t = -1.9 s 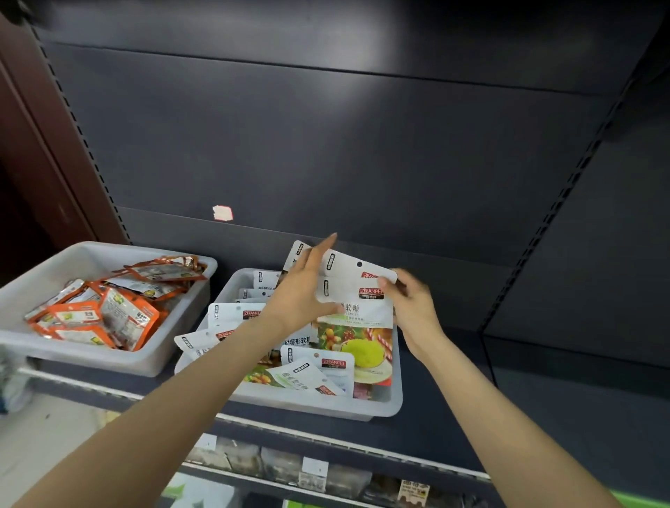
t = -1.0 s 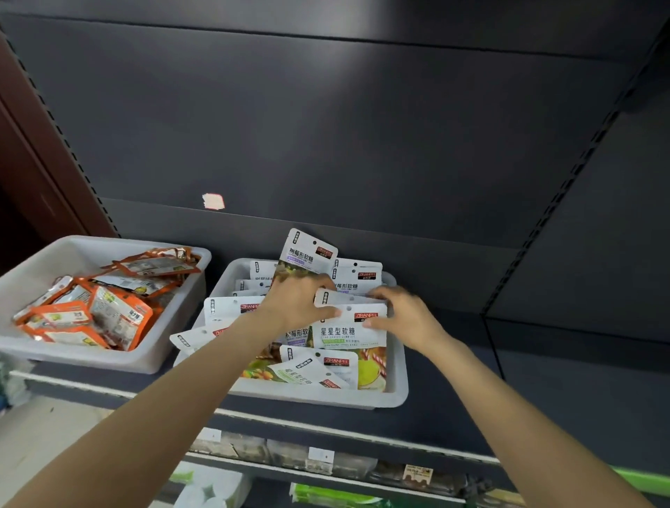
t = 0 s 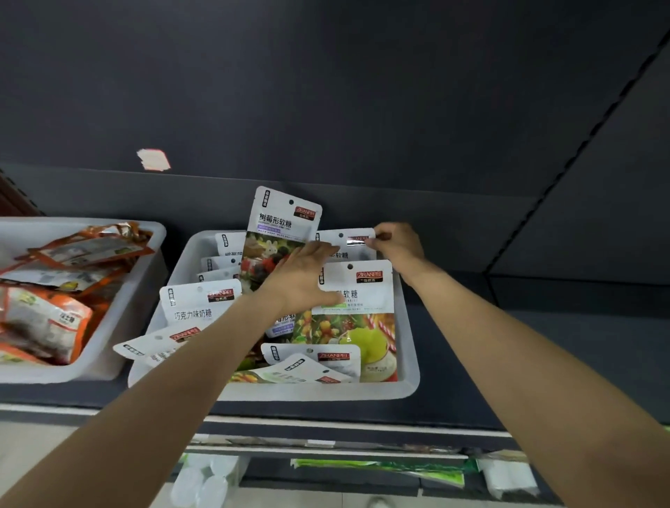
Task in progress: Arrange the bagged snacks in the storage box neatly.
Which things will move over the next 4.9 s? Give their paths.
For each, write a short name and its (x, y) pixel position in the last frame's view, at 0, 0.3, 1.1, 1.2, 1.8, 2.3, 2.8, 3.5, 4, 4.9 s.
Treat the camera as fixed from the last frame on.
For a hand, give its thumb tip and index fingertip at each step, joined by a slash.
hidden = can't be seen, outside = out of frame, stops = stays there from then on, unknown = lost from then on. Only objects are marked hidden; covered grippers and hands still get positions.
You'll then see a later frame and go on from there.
white and green star gummy bag: (354, 317) (356, 317) (337, 318) (332, 316) (337, 313) (326, 309) (329, 316) stops
white and purple raspberry gummy bag: (278, 236) (278, 236) (283, 238) (284, 240) (255, 225) stops
left hand: (343, 296)/(339, 240) (345, 293)/(351, 235) (314, 309)/(306, 286) (309, 309)/(301, 286) (358, 316)/(361, 265) (340, 310)/(337, 259) (346, 310)/(348, 262) (345, 312)/(347, 271) (345, 312)/(348, 270) (345, 311)/(344, 254)
right hand: (366, 240)/(365, 239) (368, 254)/(362, 262) (357, 262)/(363, 237) (358, 262)/(365, 238) (374, 260)/(368, 249) (368, 260)/(369, 250) (381, 252)/(379, 253) (355, 267)/(369, 248) (368, 267)/(372, 265) (363, 265)/(356, 262)

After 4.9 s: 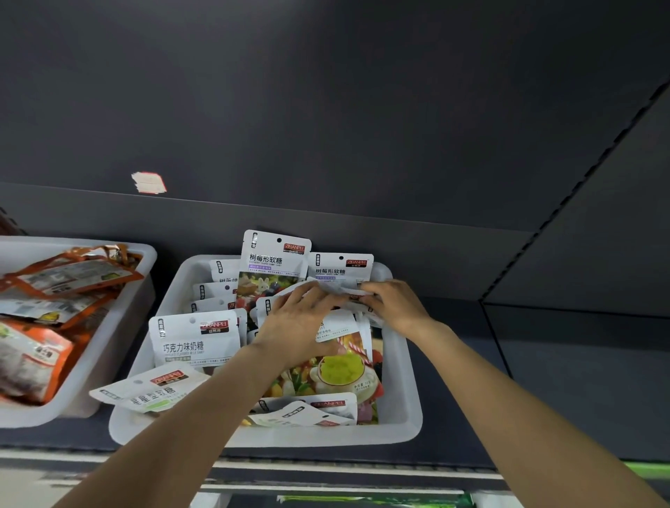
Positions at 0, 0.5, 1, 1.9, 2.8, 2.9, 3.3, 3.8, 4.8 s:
white and green star gummy bag: (330, 354) (332, 368) (327, 374) (327, 376) (316, 383) stops
white and purple raspberry gummy bag: (341, 268) (341, 268) (341, 268) (338, 287) (337, 295) (346, 301) (335, 317) (333, 286) (319, 287)
left hand: (345, 345)/(344, 284) (345, 359)/(341, 311) (341, 362)/(336, 312) (346, 359)/(334, 269) (344, 367)/(339, 298) (344, 366)/(340, 295) (339, 366)/(339, 293) (339, 369)/(339, 309) (333, 369)/(337, 304)
right hand: (362, 295)/(354, 291) (359, 293)/(352, 277) (350, 306)/(342, 291) (362, 298)/(349, 293) (367, 271)/(362, 272) (372, 284)/(364, 283) (352, 308)/(350, 291) (378, 273)/(362, 269) (367, 297)/(365, 282)

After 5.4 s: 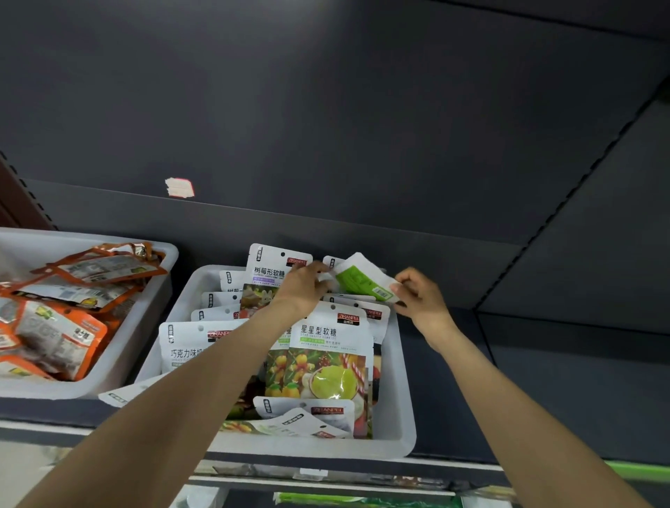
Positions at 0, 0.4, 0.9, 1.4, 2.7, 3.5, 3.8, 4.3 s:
white and green star gummy bag: (361, 280) (358, 281) (353, 287) (348, 305) (349, 278) stops
left hand: (326, 279)/(328, 269) (330, 274)/(329, 277) (331, 258)/(328, 271) (325, 298)/(327, 284) (324, 292)/(332, 293) (313, 283)/(327, 275) (314, 284)/(319, 279) (318, 295)/(340, 273)
right hand: (391, 286)/(392, 288) (381, 283)/(380, 287) (358, 278)/(353, 287) (362, 286)/(386, 268) (371, 277)/(371, 271) (388, 282)/(377, 272) (378, 279)/(372, 274) (384, 285)/(383, 286)

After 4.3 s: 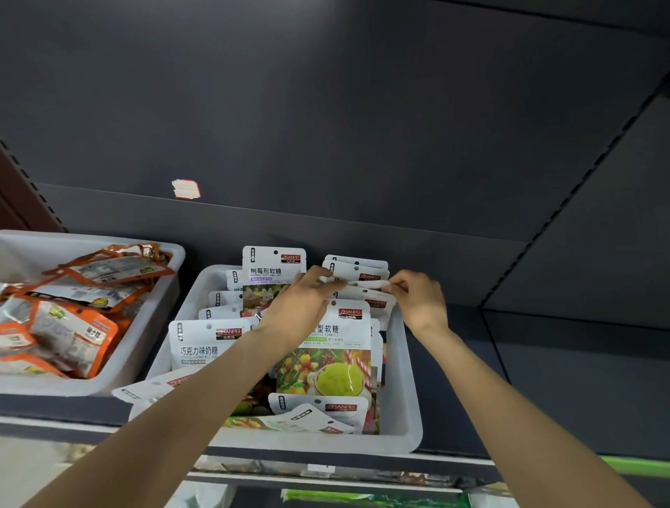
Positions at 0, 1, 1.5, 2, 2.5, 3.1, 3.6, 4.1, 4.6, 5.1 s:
white and green star gummy bag: (332, 354) (332, 354) (332, 354) (332, 354) (341, 362) (335, 363) (328, 362) (338, 365) (333, 379) (318, 374)
white and purple raspberry gummy bag: hidden hidden hidden hidden hidden hidden hidden (374, 311) (359, 311) (341, 313)
left hand: (323, 294)/(345, 272) (330, 267)/(337, 249) (323, 264)/(332, 259) (313, 285)/(307, 270) (340, 309)/(335, 308) (332, 315)/(337, 307) (315, 322)/(330, 298) (358, 341)/(344, 301) (353, 375)/(344, 328) (333, 373)/(323, 323)
right hand: (388, 283)/(388, 284) (384, 274)/(380, 272) (389, 262)/(383, 263) (388, 288)/(388, 280) (382, 296)/(377, 292) (384, 297)/(376, 286) (373, 327)/(366, 313) (378, 342)/(370, 334) (370, 335)/(356, 312) (365, 304)/(363, 311)

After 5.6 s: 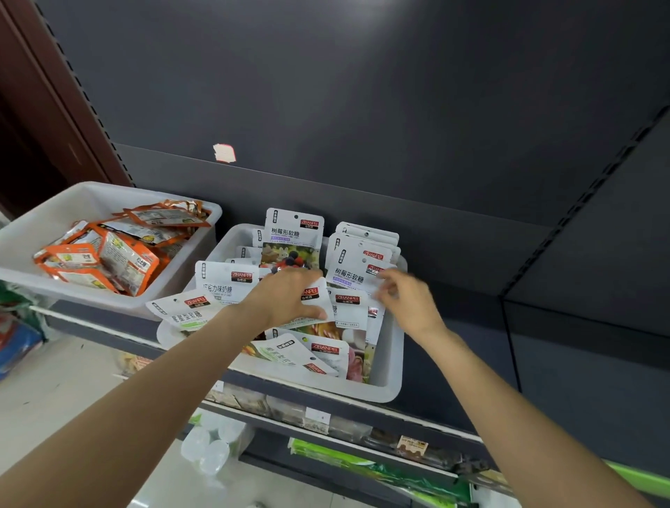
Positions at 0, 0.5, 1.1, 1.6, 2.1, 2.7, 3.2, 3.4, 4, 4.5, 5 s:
white and green star gummy bag: (316, 314) (319, 318) (323, 322) (321, 326) (330, 332) (334, 322) (320, 300) (329, 314) (331, 316) (297, 314) (309, 316)
white and purple raspberry gummy bag: (358, 274) (363, 277) (349, 293) (327, 296) (322, 305) (337, 308) (354, 294) (349, 293) (345, 303) (329, 306) (331, 301)
white and green star gummy bag: (288, 354) (288, 354) (288, 354) (288, 354) (292, 343) (311, 338) (331, 341) (329, 351) (341, 347) (338, 369) (346, 359)
left hand: (329, 311)/(321, 272) (332, 326)/(335, 291) (335, 329)/(318, 276) (312, 320)/(299, 282) (273, 330)/(276, 303) (287, 323)/(271, 326) (304, 343)/(292, 300) (322, 347)/(330, 299) (316, 344)/(323, 293) (307, 358)/(310, 357) (312, 346)/(281, 276)
right hand: (376, 292)/(376, 274) (390, 269)/(387, 267) (373, 291)/(359, 276) (349, 302)/(341, 303) (336, 343)/(346, 301) (355, 335)/(355, 312) (380, 323)/(366, 308) (385, 315)/(371, 303) (353, 336)/(360, 301) (323, 365)/(349, 306) (338, 368)/(355, 306)

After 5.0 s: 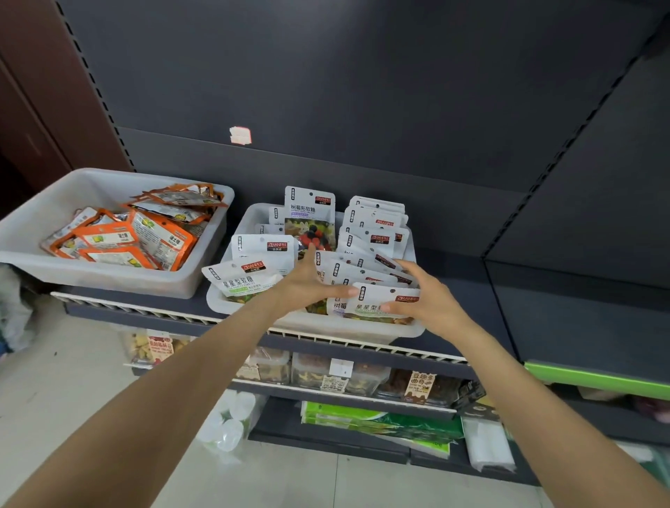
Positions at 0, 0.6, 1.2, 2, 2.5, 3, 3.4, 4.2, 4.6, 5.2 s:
white and green star gummy bag: (351, 270) (369, 273) (364, 269) stops
white and purple raspberry gummy bag: (378, 204) (378, 204) (378, 204) (378, 204) (378, 204) (378, 204) (378, 204) (378, 204) (378, 204) (372, 226)
white and purple raspberry gummy bag: (372, 255) (370, 253) (366, 239) (351, 246) (370, 250) (363, 248) (375, 242) (376, 244) (382, 253) (382, 260)
left hand: (362, 290)/(316, 241) (366, 292)/(345, 256) (343, 236)/(338, 237) (346, 231)/(339, 222) (366, 238)/(367, 234) (347, 237)/(349, 235) (359, 234)/(362, 233) (356, 206)/(356, 220) (372, 225)/(364, 240) (371, 240)/(367, 245)
right hand: (381, 308)/(388, 259) (386, 305)/(392, 264) (390, 288)/(406, 254) (394, 262)/(395, 264) (399, 231)/(400, 212) (388, 235)/(390, 222) (403, 226)/(396, 218) (393, 235)/(385, 232) (398, 221)/(385, 243) (385, 219)/(383, 220)

